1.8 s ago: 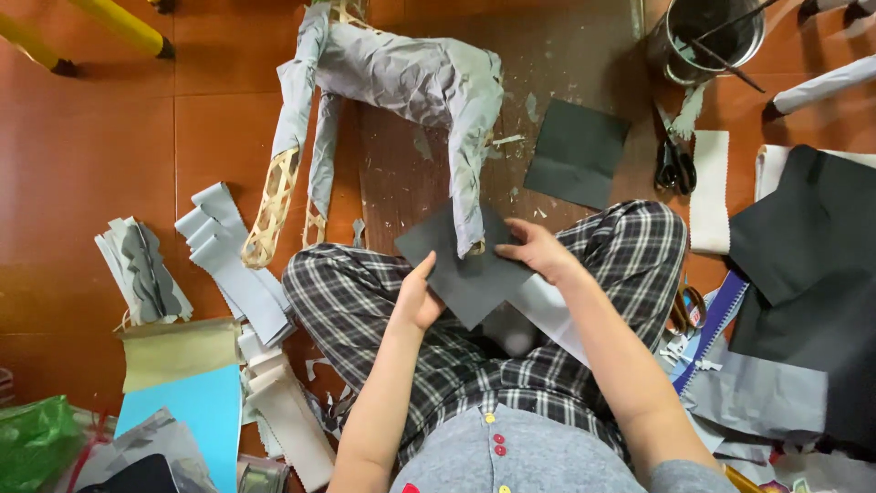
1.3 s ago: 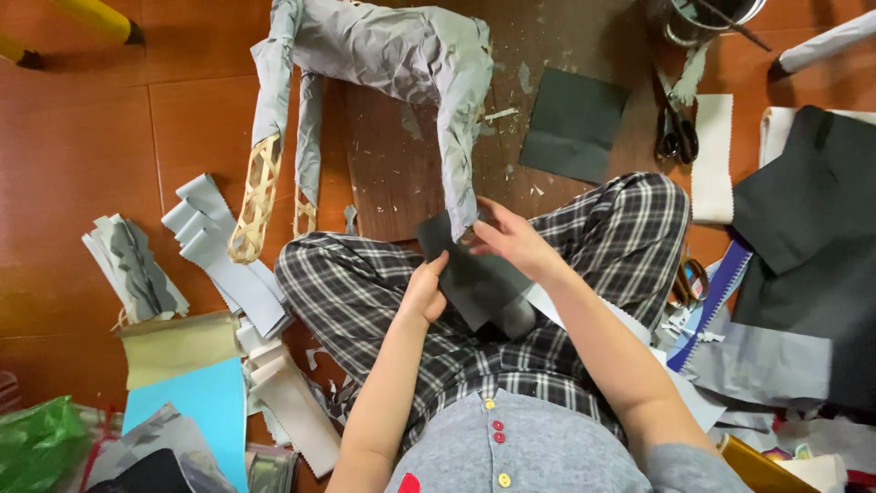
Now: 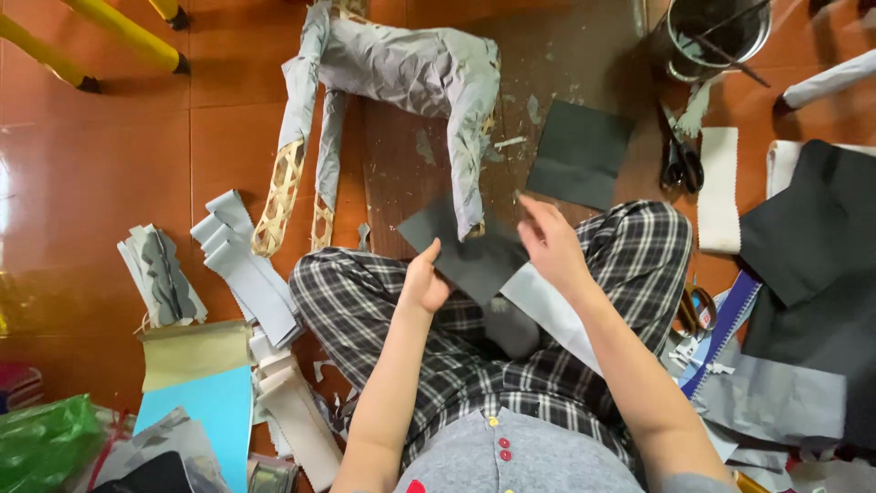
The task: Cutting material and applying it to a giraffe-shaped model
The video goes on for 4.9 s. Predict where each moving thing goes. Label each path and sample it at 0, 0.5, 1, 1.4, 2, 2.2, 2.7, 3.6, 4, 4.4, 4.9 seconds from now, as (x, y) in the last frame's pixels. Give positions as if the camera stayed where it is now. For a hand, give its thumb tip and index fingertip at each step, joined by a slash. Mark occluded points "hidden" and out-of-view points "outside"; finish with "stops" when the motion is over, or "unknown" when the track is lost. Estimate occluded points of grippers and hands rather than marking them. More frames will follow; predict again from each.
paper-covered woven giraffe model: (394, 66) (394, 66) (394, 66) (397, 61) (388, 73) (382, 73) (380, 77) (385, 76) (399, 75) stops
black paper square: (468, 256) (453, 220) (454, 214) (463, 214) (468, 238) (477, 234) (468, 233) (458, 239) stops
purple paper strip with white back: (554, 315) (554, 315) (554, 315) (554, 315) (554, 315) (554, 315) (554, 315) (554, 315) (554, 315) (606, 334) (552, 307)
left hand: (441, 236)/(459, 237) (431, 223)/(464, 226) (467, 212)/(457, 211) (462, 181)/(451, 178) (470, 204)/(452, 184) (476, 204)/(460, 186) (474, 207)/(461, 195) (477, 206)/(467, 185) (472, 205)/(467, 203) (472, 203)/(474, 191) (468, 207)/(469, 192)
right hand: (519, 234)/(517, 200) (479, 211)/(485, 209) (465, 193)/(474, 189) (459, 185)/(468, 190) (467, 202)/(464, 212) (512, 200)/(505, 195) (472, 231)/(485, 238) (465, 219)/(464, 215) (470, 208)/(458, 199) (499, 279)/(505, 253) (505, 242)/(517, 256)

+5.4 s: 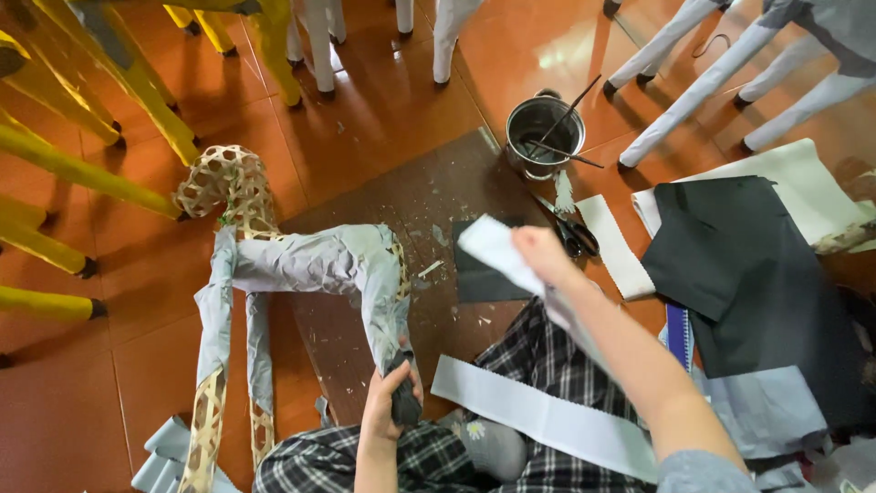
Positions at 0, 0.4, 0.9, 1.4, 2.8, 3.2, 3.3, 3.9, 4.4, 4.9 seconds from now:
black paper square: (405, 397) (400, 403) (403, 400) (404, 397) (413, 396) (415, 391) (420, 387) (425, 395) (430, 402) (430, 402)
purple paper strip with white back: (513, 263) (523, 155) (507, 159) (494, 205) (550, 227) (443, 227) (424, 257) (388, 427) (416, 405) (439, 358)
metal glue pot with sticks: (545, 136) (545, 128) (518, 132) (496, 162) stops
left hand: (408, 363)/(404, 339) (404, 365)/(401, 347) (406, 363)/(400, 343) (408, 360)/(405, 338) (413, 358)/(409, 336) (406, 353)/(408, 361) (405, 351)/(410, 358) (348, 397)/(380, 380) (393, 384)/(394, 383) (384, 382)/(389, 384)
right hand: (513, 236)/(509, 258) (537, 170)/(529, 177) (519, 183)/(519, 184) (494, 203)/(483, 229) (466, 180)/(467, 174) (459, 205)/(446, 197) (451, 224)/(438, 210) (399, 412)/(382, 393) (441, 391)/(452, 423) (433, 364)/(439, 365)

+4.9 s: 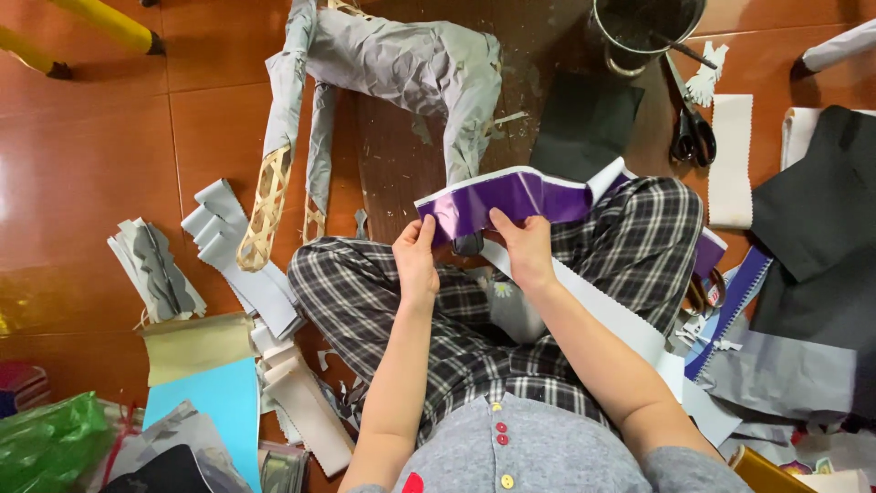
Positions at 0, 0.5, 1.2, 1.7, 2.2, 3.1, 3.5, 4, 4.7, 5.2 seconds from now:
paper-covered woven giraffe model: (397, 63) (397, 63) (400, 67) (395, 66) (382, 83) (379, 90) stops
purple paper strip with white back: (520, 196) (531, 206) (541, 214) (577, 195) (524, 194) (588, 158) (517, 186) (556, 180) (508, 197) (475, 168)
left hand: (428, 219)/(432, 222) (449, 222)/(448, 202) (488, 223)/(465, 194) (463, 202)/(452, 190) (432, 229)/(386, 208) (550, 215)/(558, 188) (488, 217)/(464, 202) (490, 217)/(457, 198) (452, 226)/(397, 198) (529, 169)/(508, 118)
right hand: (487, 215)/(492, 218) (487, 217)/(490, 224) (451, 195)/(460, 209) (443, 203)/(447, 208) (441, 212)/(439, 204) (493, 202)/(489, 199) (505, 197)/(504, 198) (608, 191)/(597, 197) (439, 181)/(433, 195) (523, 169)/(516, 155)

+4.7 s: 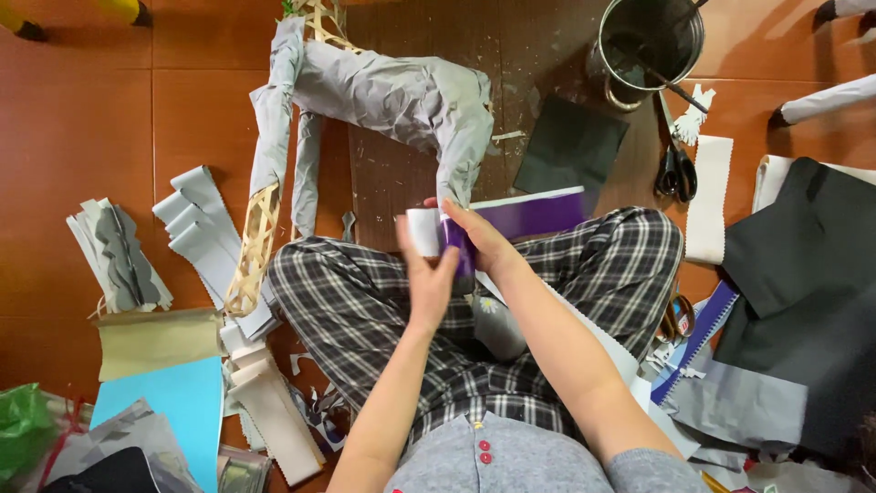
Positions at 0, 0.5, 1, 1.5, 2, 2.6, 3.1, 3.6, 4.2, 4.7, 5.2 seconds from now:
purple paper strip with white back: (506, 219) (510, 206) (576, 224) (833, 338) (773, 398) hidden (624, 194) (557, 169) (512, 140) (559, 123) (709, 54)
left hand: (449, 244)/(395, 210) (533, 195)/(519, 145) (478, 230)/(455, 212) (474, 226)/(452, 215) (464, 232)/(404, 194) (537, 216)/(522, 149) (466, 197)/(462, 200) (479, 215)/(456, 203) (473, 216)/(427, 179) (482, 214)/(429, 169) (471, 206)/(481, 163)
right hand: (439, 196)/(430, 209) (525, 194)/(518, 179) (477, 205)/(473, 214) (445, 205)/(454, 213) (438, 207)/(440, 209) (494, 183)/(525, 170) (506, 188)/(510, 188) (612, 165)/(623, 167) (470, 181)/(475, 196) (463, 148)/(430, 174) (485, 182)/(480, 169)

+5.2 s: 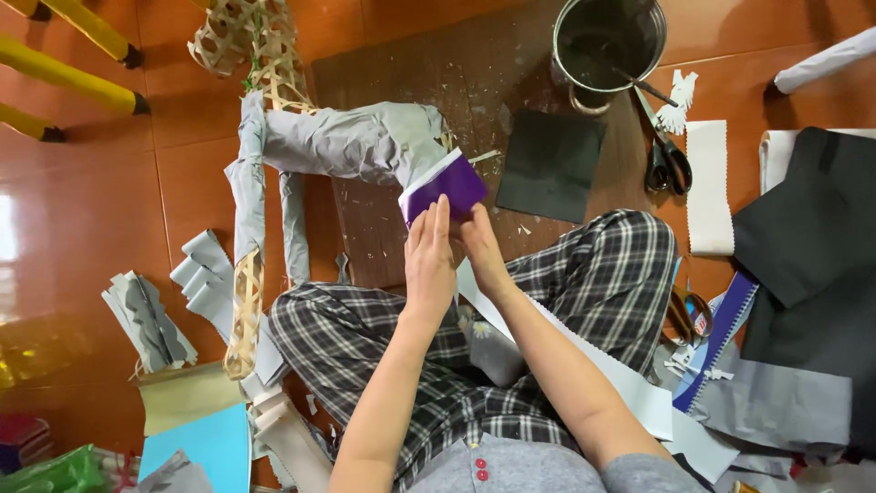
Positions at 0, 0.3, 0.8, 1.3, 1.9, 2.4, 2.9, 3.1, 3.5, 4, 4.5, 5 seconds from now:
paper-covered woven giraffe model: (349, 141) (352, 143) (357, 142) (352, 142) (354, 149) (348, 153) (357, 107) (357, 92) (377, 68) (411, 56) (403, 68) (403, 68)
black paper square: (550, 166) (550, 166) (550, 166) (550, 166) (550, 166) (550, 166) (542, 151) (539, 160) (499, 230) (532, 243) (474, 278) (407, 297)
purple paper strip with white back: (442, 196) (434, 208) (427, 220) (424, 220) (436, 225) (541, 98) stops
left hand: (445, 240)/(442, 201) (446, 246)/(409, 205) (453, 254)/(401, 217) (454, 251)/(403, 216) (464, 256)/(409, 217) (273, 346)/(254, 333) (219, 282)/(207, 266) (225, 273)/(211, 256) (300, 257)/(294, 245) (428, 294)/(399, 258) (451, 289)/(439, 271) (378, 284)/(402, 280)
right hand: (455, 215)/(449, 201) (455, 191)/(449, 190) (448, 184)/(447, 183) (428, 184)/(474, 151) (449, 160)/(458, 151) (526, 165)/(540, 161) (562, 167)/(569, 163) (549, 159)/(556, 164) (516, 200)/(505, 200) (558, 225)/(548, 212) (528, 255)/(524, 261) (465, 262)/(466, 242)

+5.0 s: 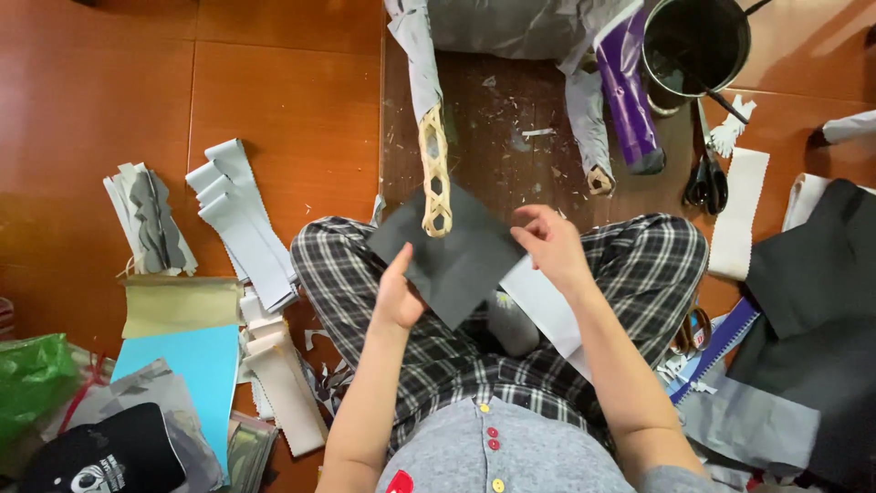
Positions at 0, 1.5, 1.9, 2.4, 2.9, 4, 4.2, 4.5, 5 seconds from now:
paper-covered woven giraffe model: (500, 25) (514, 4) outside outside outside outside outside outside outside
black paper square: (449, 255) (453, 222) (458, 216) (456, 211) (450, 212) (437, 207) stops
white paper strip with serrated edge: (550, 315) (550, 315) (550, 315) (550, 315) (550, 315) (550, 315) (599, 336) (616, 344) (608, 331)
left hand: (414, 238)/(436, 239) (442, 175)/(411, 163) (456, 180)/(415, 145) (457, 178)/(418, 152) (464, 181)/(426, 151) (456, 182)/(436, 168) (453, 183)/(433, 175) (454, 182)/(437, 183) (451, 184)/(431, 182)
right hand: (512, 234)/(516, 215) (439, 183)/(440, 185) (469, 178)/(459, 176) (434, 207)/(442, 211) (442, 196)/(451, 194) (457, 194)/(447, 183) (509, 266)/(515, 237) (518, 271)/(522, 245) (534, 236)/(532, 238)

